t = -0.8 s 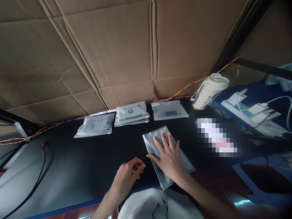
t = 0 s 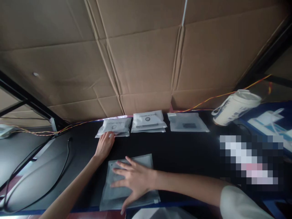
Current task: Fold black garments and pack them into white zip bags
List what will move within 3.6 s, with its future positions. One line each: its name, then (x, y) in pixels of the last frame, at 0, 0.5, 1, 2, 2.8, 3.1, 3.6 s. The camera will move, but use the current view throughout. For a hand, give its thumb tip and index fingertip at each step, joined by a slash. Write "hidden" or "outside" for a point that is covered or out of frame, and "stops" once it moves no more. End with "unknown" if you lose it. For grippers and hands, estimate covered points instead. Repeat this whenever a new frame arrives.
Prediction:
white ROCKBROS zip bag with black garment: (130, 181) (122, 178) (108, 148) hidden hidden hidden hidden
small stack of packed white zip bags: (115, 127) (96, 119) (103, 139) (111, 127) (118, 121) (116, 123) (116, 123)
left hand: (114, 137)/(116, 137) (86, 128)/(84, 127) (102, 146)/(103, 144) (115, 139)/(114, 128) (119, 132)/(118, 122) (132, 134)/(132, 126) (174, 148)/(177, 146)
right hand: (123, 212)/(111, 182) outside/(118, 187) (108, 163)/(106, 150) (158, 180)/(152, 170) (180, 166)/(178, 157) (229, 153)/(225, 148) (257, 172)/(252, 162)

